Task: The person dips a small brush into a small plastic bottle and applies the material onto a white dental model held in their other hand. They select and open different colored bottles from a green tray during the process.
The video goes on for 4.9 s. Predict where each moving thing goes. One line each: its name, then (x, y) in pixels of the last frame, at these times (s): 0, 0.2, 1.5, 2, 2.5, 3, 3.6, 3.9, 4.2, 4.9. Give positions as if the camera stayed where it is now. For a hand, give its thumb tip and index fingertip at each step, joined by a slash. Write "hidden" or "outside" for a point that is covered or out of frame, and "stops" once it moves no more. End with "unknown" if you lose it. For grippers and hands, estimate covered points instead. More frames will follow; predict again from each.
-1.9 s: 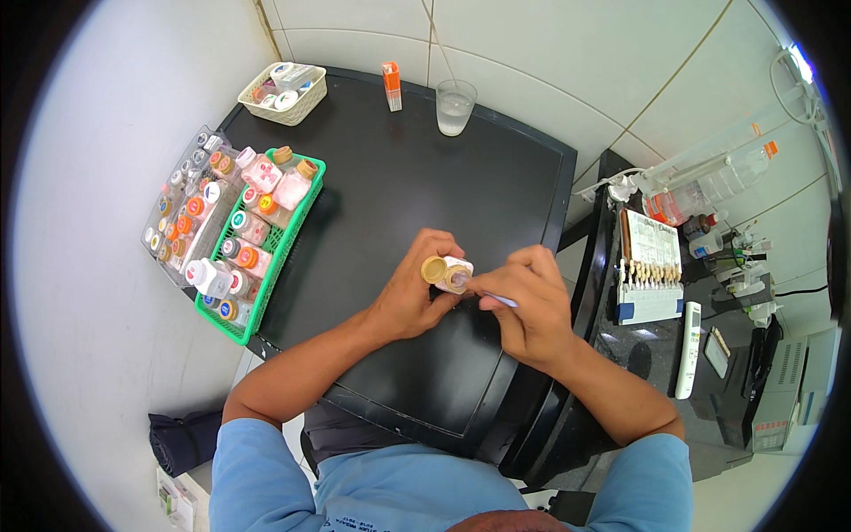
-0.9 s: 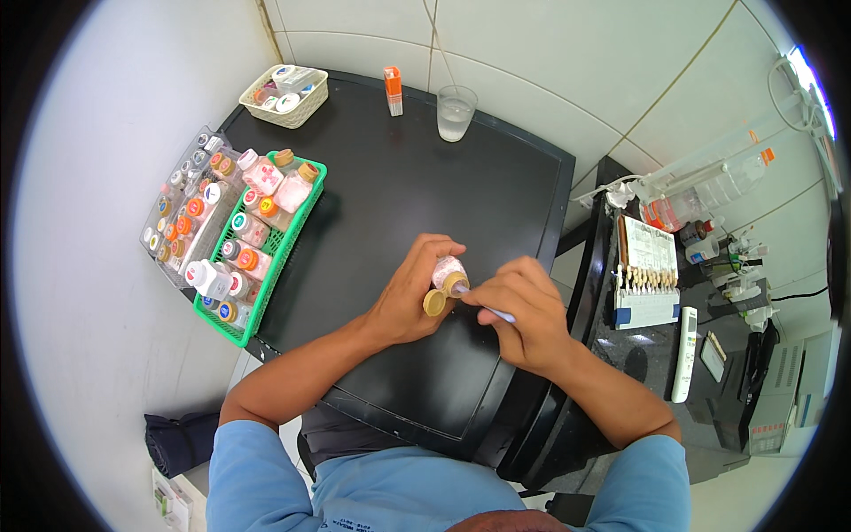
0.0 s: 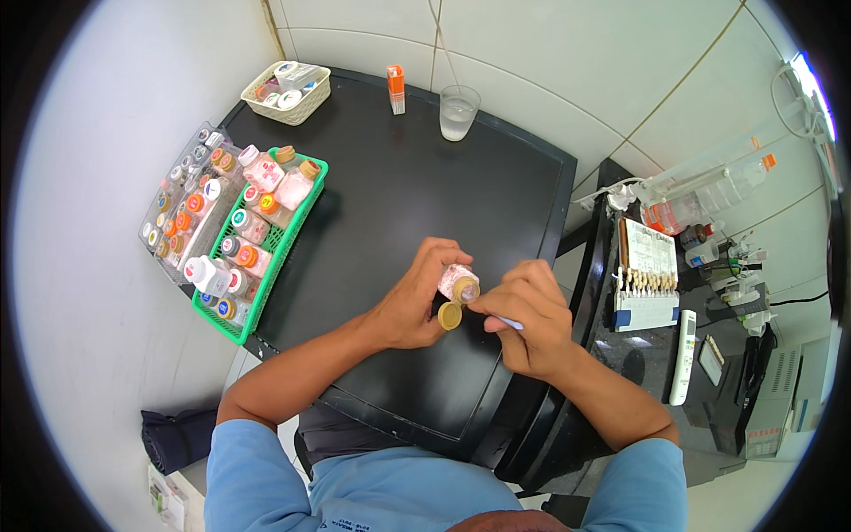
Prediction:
left hand: (459, 305)/(470, 259) (461, 303)/(470, 257) (470, 304)/(454, 263) (467, 304)/(468, 260) (476, 309)/(464, 259) (470, 304)/(457, 262) (465, 305)/(464, 266) (474, 305)/(464, 260) stops

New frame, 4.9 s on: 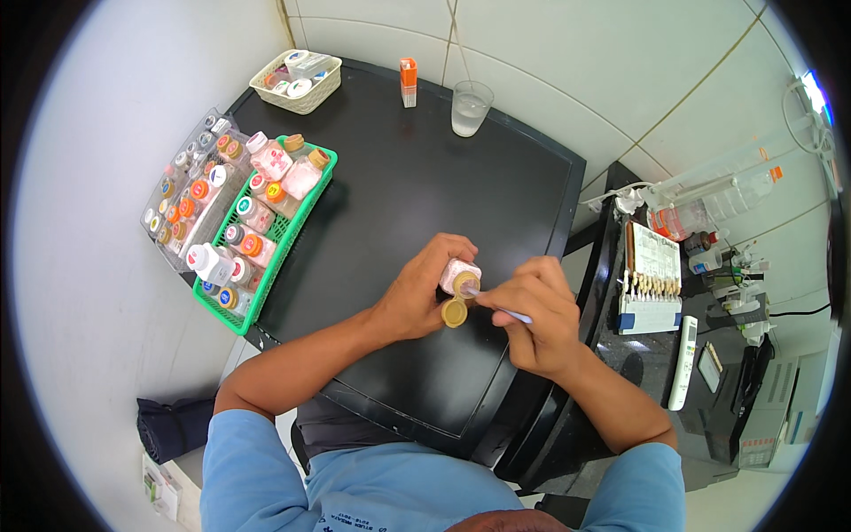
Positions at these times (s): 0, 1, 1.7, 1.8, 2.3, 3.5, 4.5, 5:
left hand: (480, 299)/(473, 257) (470, 298)/(472, 260) (459, 295)/(477, 254) (458, 296)/(477, 255) (466, 291)/(477, 253) (479, 307)/(469, 263) stops

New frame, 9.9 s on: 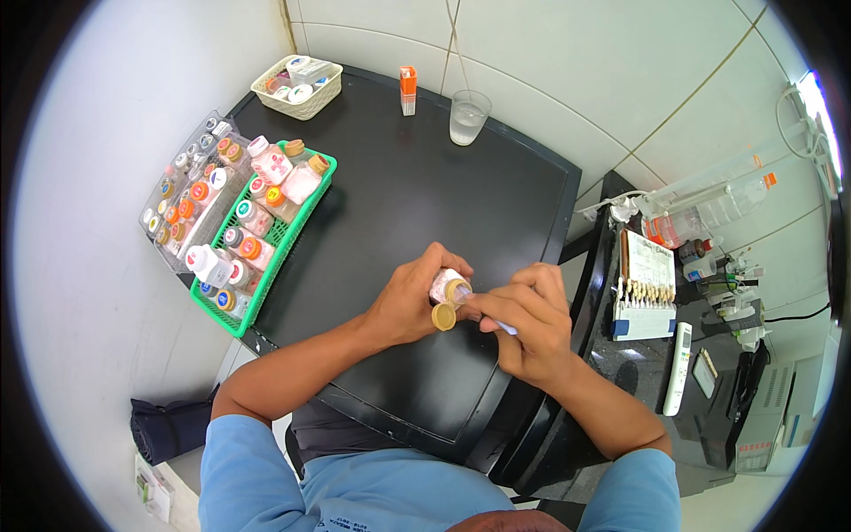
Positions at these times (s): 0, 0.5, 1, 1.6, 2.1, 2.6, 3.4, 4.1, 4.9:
thin lavender spatula tool: (491, 315) (491, 315) (497, 306) (511, 284) (513, 284) (516, 284) (515, 277) (508, 284) (520, 280)
left hand: (468, 310)/(461, 271) (461, 311)/(474, 269) (465, 316)/(457, 271) (464, 315)/(462, 273) (464, 310)/(459, 270) (465, 311)/(458, 270) (454, 297)/(463, 258) (466, 324)/(466, 261) (475, 327)/(472, 268)
right hand: (477, 320)/(471, 302) (488, 321)/(475, 310) (486, 309)/(483, 295) (506, 280)/(501, 272) (511, 281)/(503, 273) (516, 279)/(504, 274) (523, 281)/(509, 265) (506, 295)/(498, 267) (531, 281)/(514, 257)

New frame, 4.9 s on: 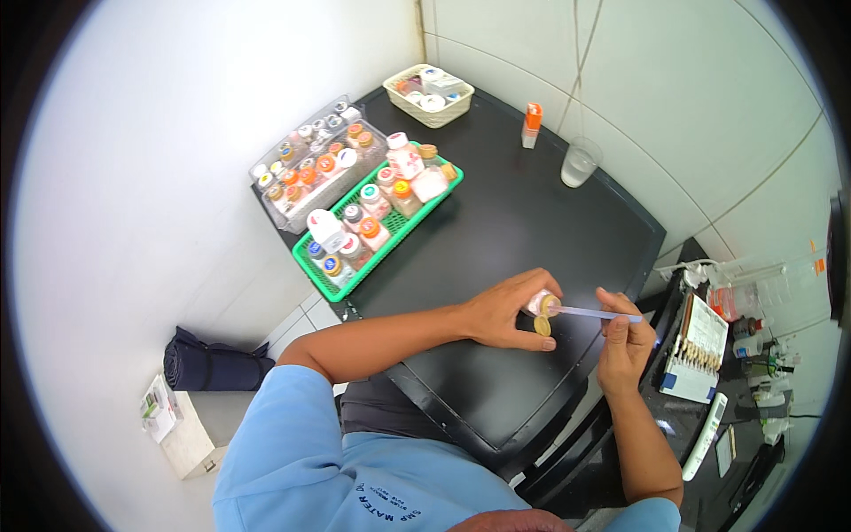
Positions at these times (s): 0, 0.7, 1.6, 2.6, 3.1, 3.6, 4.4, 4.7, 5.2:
small powder bottle with gold flip cap: (543, 305) (517, 280) hidden hidden (390, 215) stops
small powder bottle with white flip cap: (376, 201) (376, 201) hidden (468, 205) (528, 296) (529, 321) (536, 276) (536, 283) (549, 310)
thin lavender spatula tool: (597, 314) (608, 283) (596, 289) (597, 291) (612, 278) (576, 298) (624, 286) (592, 329) (589, 334)
left hand: (547, 349)/(557, 297) (536, 287)/(536, 270) (395, 210)/(373, 194) (473, 181)/(495, 166) (544, 276)/(555, 270) (548, 288)/(565, 277) (537, 300)/(553, 249) (533, 302)/(553, 263) (544, 328)/(564, 288)
right hand: (607, 316)/(597, 293) (651, 273)/(620, 259) (636, 271)/(604, 263) (635, 274)/(604, 269) (611, 305)/(606, 289) (579, 339)/(569, 315) (638, 316)/(619, 288) (574, 354)/(585, 321) (562, 334)/(573, 318)

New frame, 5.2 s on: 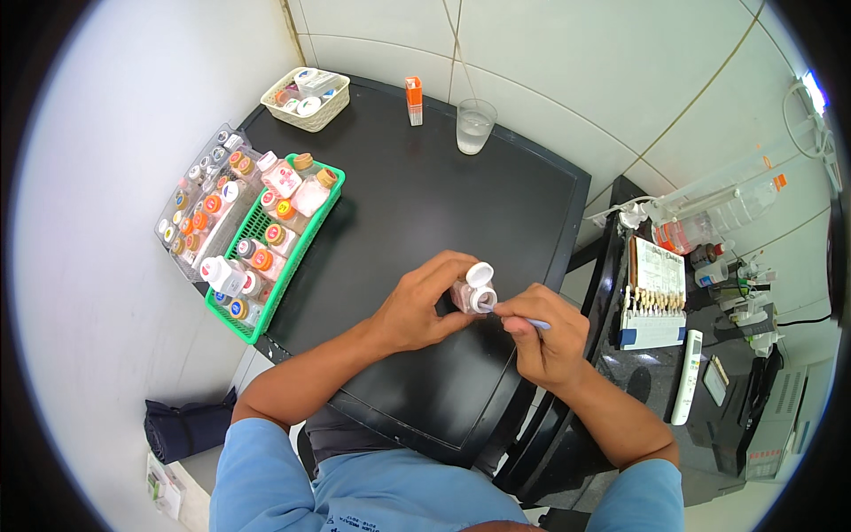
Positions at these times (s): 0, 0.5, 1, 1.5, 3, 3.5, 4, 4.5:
small powder bottle with white flip cap: (473, 294) (471, 286) (473, 281) (477, 283) (477, 275) (476, 271) (479, 280) (477, 268)
thin lavender spatula tool: (519, 317) (523, 309) (526, 295) (535, 294) (535, 293) (539, 291) (542, 295) (543, 283)
left hand: (473, 315)/(482, 269) (472, 306)/(478, 264) (479, 306)/(476, 260) (479, 307)/(488, 256) (459, 273)/(479, 249) (469, 296)/(484, 251) (462, 279)/(486, 256) (469, 285)/(482, 252)
right hand: (487, 323)/(495, 304) (494, 312)/(501, 297) (516, 301)/(507, 289) (535, 297)/(519, 289) (529, 293)/(517, 283) (526, 299)/(519, 282) (524, 300)/(515, 287) (536, 285)/(525, 274)

